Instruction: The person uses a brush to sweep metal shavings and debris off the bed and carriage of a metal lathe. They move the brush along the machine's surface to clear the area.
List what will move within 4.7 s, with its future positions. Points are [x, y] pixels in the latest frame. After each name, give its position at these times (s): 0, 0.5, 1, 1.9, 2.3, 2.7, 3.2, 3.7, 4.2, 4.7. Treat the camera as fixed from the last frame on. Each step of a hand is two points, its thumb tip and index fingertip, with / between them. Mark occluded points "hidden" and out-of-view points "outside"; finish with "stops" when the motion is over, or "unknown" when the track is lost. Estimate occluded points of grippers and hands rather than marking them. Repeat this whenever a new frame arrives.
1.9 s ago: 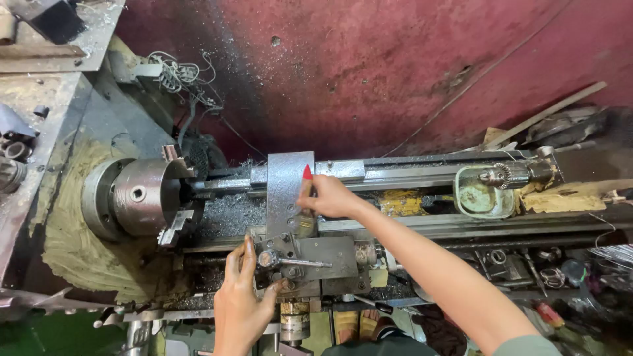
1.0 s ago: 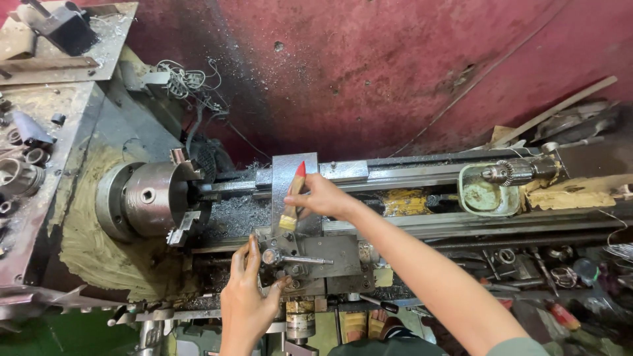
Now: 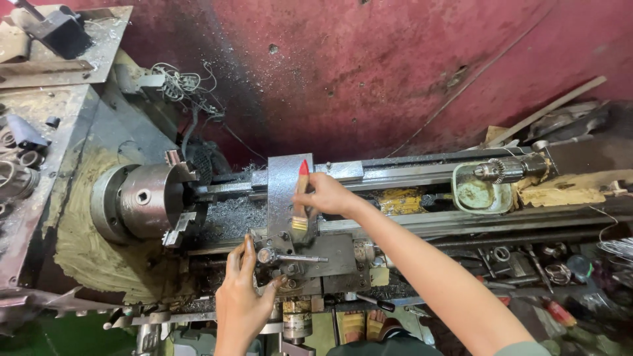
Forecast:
wooden paintbrush with red-tipped handle: [301, 203] [291, 203] [283, 204] [298, 205] [304, 198] [310, 211] [300, 210] [325, 234] [317, 230] [309, 196]
right hand: [291, 199]/[296, 198] [283, 204]/[287, 204] [274, 205]/[279, 207] [290, 202]/[295, 205] [296, 195]/[300, 197] [301, 208]/[308, 213] [294, 206]/[297, 206] [316, 235]/[320, 235] [313, 227]/[312, 227] [305, 191]/[308, 193]

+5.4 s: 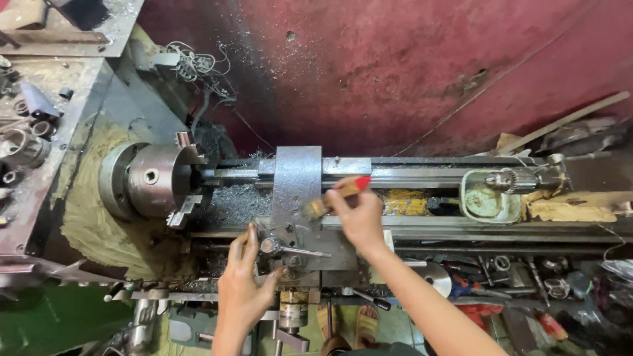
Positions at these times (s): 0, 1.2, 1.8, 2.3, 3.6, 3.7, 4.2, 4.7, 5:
wooden paintbrush with red-tipped handle: [333, 198] [347, 144] [340, 163] [333, 166] [340, 165] [338, 180] [344, 169] [336, 194] [342, 179]
right hand: [331, 194]/[334, 191] [353, 136]/[350, 141] [343, 156]/[341, 162] [334, 160]/[335, 164] [344, 156]/[341, 165] [336, 170]/[335, 181] [345, 162]/[343, 166] [335, 182]/[334, 191] [341, 165]/[339, 173]

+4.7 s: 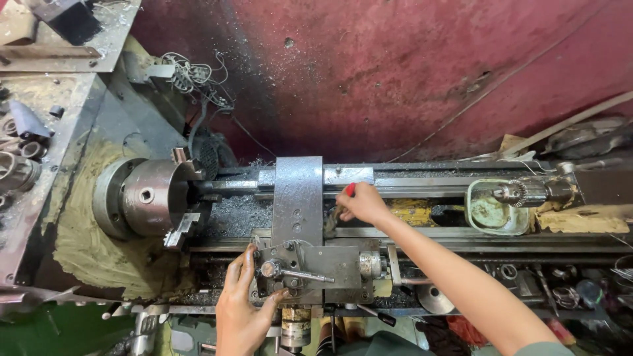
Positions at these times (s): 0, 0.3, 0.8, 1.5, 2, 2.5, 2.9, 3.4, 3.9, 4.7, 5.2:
wooden paintbrush with red-tipped handle: [339, 209] [345, 193] [344, 211] [362, 217] [346, 217] [357, 215] [332, 215] [339, 195] [344, 189] [343, 189] [341, 215]
right hand: [338, 197]/[337, 206] [345, 179]/[342, 187] [341, 200]/[343, 206] [354, 212]/[371, 217] [341, 212]/[344, 216] [352, 218]/[359, 223] [327, 213]/[329, 215] [334, 187]/[336, 195] [341, 179]/[342, 189] [340, 181]/[338, 186] [336, 205]/[335, 212]

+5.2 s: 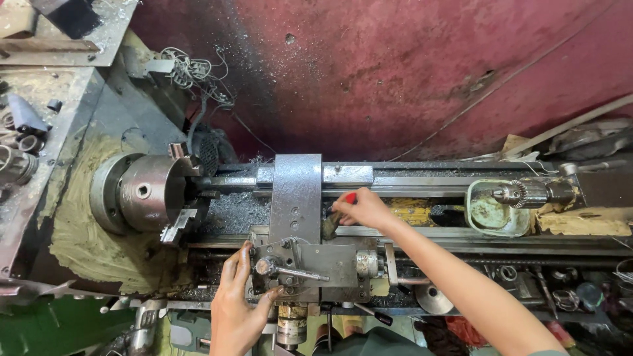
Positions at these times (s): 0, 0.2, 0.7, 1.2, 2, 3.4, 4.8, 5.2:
wooden paintbrush with red-tipped handle: [338, 214] [342, 189] [338, 213] [342, 182] [338, 208] [341, 180] [339, 190] [338, 190]
right hand: [333, 204]/[332, 210] [338, 181]/[338, 184] [330, 205]/[330, 213] [338, 175]/[337, 179] [334, 197]/[333, 205] [338, 174]/[336, 178] [337, 185]/[335, 190] [334, 183]/[336, 183]

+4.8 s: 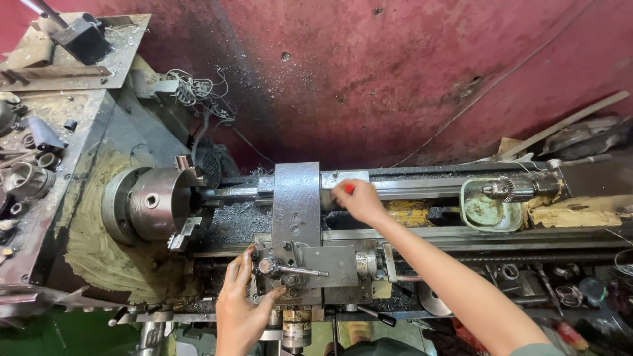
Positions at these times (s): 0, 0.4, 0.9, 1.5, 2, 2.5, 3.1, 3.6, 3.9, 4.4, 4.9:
wooden paintbrush with red-tipped handle: [336, 194] [336, 194] [333, 213] [339, 202] [336, 172] [343, 187] [390, 189] [350, 206] [363, 203] [359, 202] [377, 201]
right hand: [334, 189]/[333, 194] [332, 187]/[333, 187] [326, 208]/[329, 213] [334, 195]/[333, 201] [336, 165]/[333, 169] [342, 182]/[340, 188] [391, 195]/[386, 189] [347, 211]/[341, 204] [362, 212]/[357, 204] [357, 207]/[356, 201] [373, 206]/[370, 201]

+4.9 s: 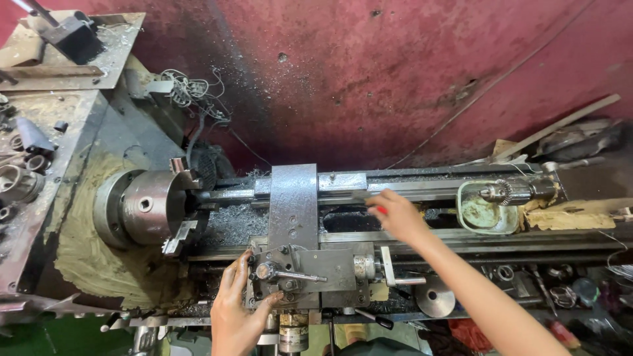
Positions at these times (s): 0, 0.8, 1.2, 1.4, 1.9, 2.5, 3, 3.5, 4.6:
wooden paintbrush with red-tipped handle: [374, 204] [399, 189] [391, 186] [405, 187] [428, 192] [387, 184] [433, 190] [398, 191] [399, 189]
right hand: [369, 209]/[366, 204] [393, 193]/[396, 188] [391, 183]/[390, 184] [404, 184]/[404, 183] [423, 190]/[425, 187] [389, 179]/[389, 181] [431, 188]/[431, 185] [392, 186]/[396, 186] [397, 188]/[398, 186]

